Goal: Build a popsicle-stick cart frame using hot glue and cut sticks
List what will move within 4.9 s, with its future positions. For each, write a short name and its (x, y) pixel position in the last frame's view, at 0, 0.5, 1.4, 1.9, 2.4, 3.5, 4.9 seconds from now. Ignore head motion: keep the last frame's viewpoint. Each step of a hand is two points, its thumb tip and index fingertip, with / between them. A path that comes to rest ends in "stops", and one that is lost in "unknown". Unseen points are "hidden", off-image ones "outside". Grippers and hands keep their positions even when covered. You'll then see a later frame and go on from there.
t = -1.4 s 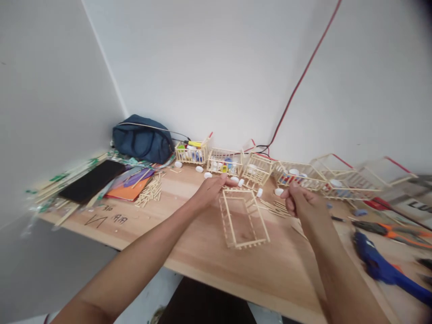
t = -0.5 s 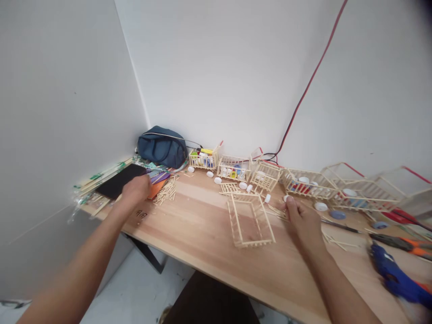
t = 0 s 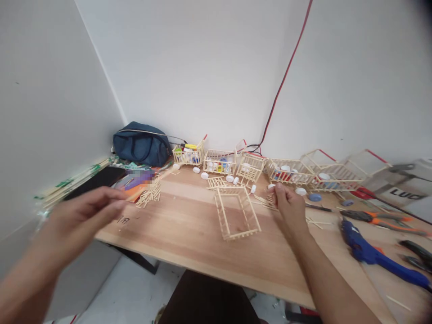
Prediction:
long thin wooden stick: hidden (247, 198) (241, 210) (252, 183) (242, 189) (234, 189) (235, 190)
right hand: (278, 185)/(269, 193) (278, 185)/(267, 185) (280, 187)/(269, 199) (276, 187)/(262, 186) (260, 194)/(256, 196) (251, 190)/(246, 189) (252, 192)/(249, 191)

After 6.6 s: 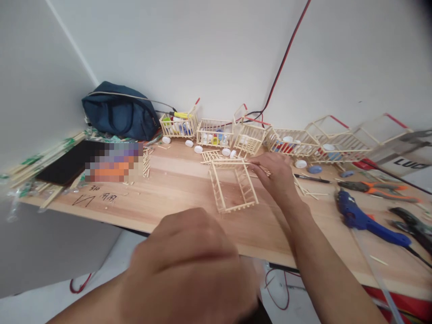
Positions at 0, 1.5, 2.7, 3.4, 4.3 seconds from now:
left hand: (217, 284)/(231, 273) (208, 162)/(212, 161) stops

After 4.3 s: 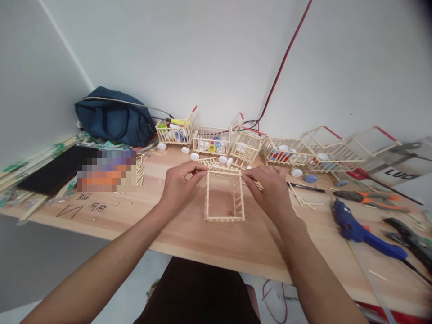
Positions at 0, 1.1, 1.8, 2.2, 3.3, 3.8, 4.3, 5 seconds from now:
long thin wooden stick: (225, 173) (226, 171) (242, 182) (256, 181) (250, 230) (264, 242) outside (361, 307)
black cutting pliers: (412, 242) (412, 242) (412, 242) (412, 242) (429, 253) (417, 273) (395, 313) (367, 311)
left hand: (205, 172)/(208, 171) (203, 170)/(206, 169) (235, 185)/(231, 190) (228, 187)/(229, 193) (223, 258)/(221, 255) (251, 266)/(247, 272) outside outside
right hand: (244, 177)/(243, 178) (247, 175)/(246, 177) (243, 185)/(242, 186) (362, 182)/(348, 169) (415, 259)/(430, 271) unknown

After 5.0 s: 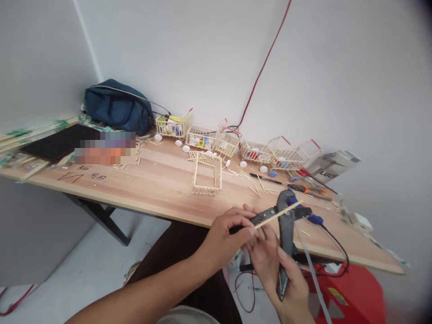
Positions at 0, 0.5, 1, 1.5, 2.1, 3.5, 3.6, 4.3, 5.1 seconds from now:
long thin wooden stick: (277, 215) (264, 195) (275, 202) (272, 207) (269, 211) (239, 215) (237, 216) (237, 214) (234, 212)
black cutting pliers: (286, 229) (311, 225) (269, 247) (264, 245) (262, 245) (247, 242) stops
left hand: (259, 232)/(262, 241) (248, 210)/(247, 217) (254, 212)/(244, 219) (250, 216)/(245, 223) (242, 220)/(243, 225) (220, 222)/(217, 226) (218, 222)/(215, 227) (213, 222)/(214, 228) (207, 225)/(215, 227)
right hand: (277, 241)/(258, 214) (288, 240)/(278, 216) (268, 267)/(258, 240) (262, 261)/(252, 239) (258, 259)/(249, 245) (242, 250)/(247, 272) (242, 249)/(247, 271) (241, 244)/(252, 280) (238, 245)/(263, 284)

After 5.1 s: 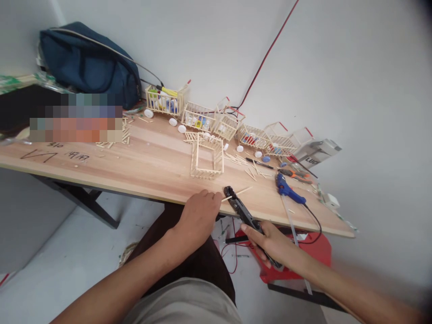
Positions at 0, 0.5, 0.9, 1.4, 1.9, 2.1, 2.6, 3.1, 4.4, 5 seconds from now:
long thin wooden stick: (235, 194) (234, 195) (233, 192) (225, 194) hidden hidden hidden (248, 182) (267, 217) (264, 217)
short wooden stick piece: hidden hidden hidden hidden hidden hidden hidden (250, 178) (270, 215) (267, 213)
black cutting pliers: (246, 219) (246, 217) (246, 214) (246, 214) (291, 239) (281, 240) (274, 242) (275, 237) (300, 189) (298, 191)
left hand: (208, 207)/(216, 209) (209, 205)/(215, 207) (208, 205)/(215, 207) (216, 200)/(215, 204) (237, 170)/(239, 171) (235, 164)/(237, 162) (238, 168)/(241, 167) (252, 189)/(248, 189) (269, 239)/(267, 235) (265, 236)/(263, 240)
right hand: (239, 224)/(262, 256) (239, 224)/(264, 254) (238, 219)/(257, 239) (243, 221)/(258, 244) (285, 243)/(281, 272) (278, 247)/(273, 275) (271, 247)/(262, 271) (272, 243)/(263, 266) (277, 197)/(271, 203) (273, 200)/(269, 206)

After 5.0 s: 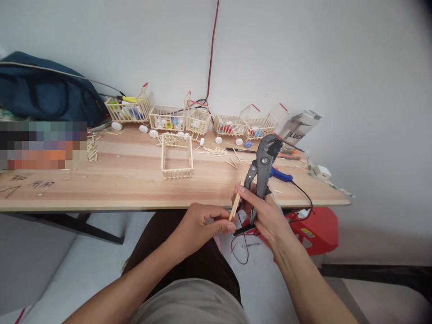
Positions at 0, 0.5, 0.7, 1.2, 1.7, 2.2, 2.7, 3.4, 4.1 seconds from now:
long thin wooden stick: (234, 206) (232, 206) (231, 206) (225, 203) (226, 211) (227, 216) (223, 211) (215, 196) (213, 192)
short wooden stick piece: (237, 202) (234, 200) (234, 200) (228, 199) (229, 206) (230, 211) (225, 208) (218, 193) (216, 190)
black cutting pliers: (263, 172) (258, 173) (258, 173) (255, 172) (257, 172) (256, 178) (246, 182) (239, 213) (235, 206)
left hand: (235, 225)/(236, 230) (232, 223)/(232, 235) (234, 223)/(233, 227) (229, 215)/(225, 223) (227, 224)/(228, 230) (230, 233)/(229, 236) (232, 215)/(224, 230) (209, 203)/(203, 215) (192, 208)/(199, 213)
right hand: (238, 187)/(241, 194) (234, 192)/(235, 198) (233, 194)/(235, 200) (230, 193)/(232, 207) (231, 192)/(235, 201) (231, 196)/(234, 205) (225, 199)/(230, 213) (246, 226)/(235, 239) (240, 218)/(231, 219)

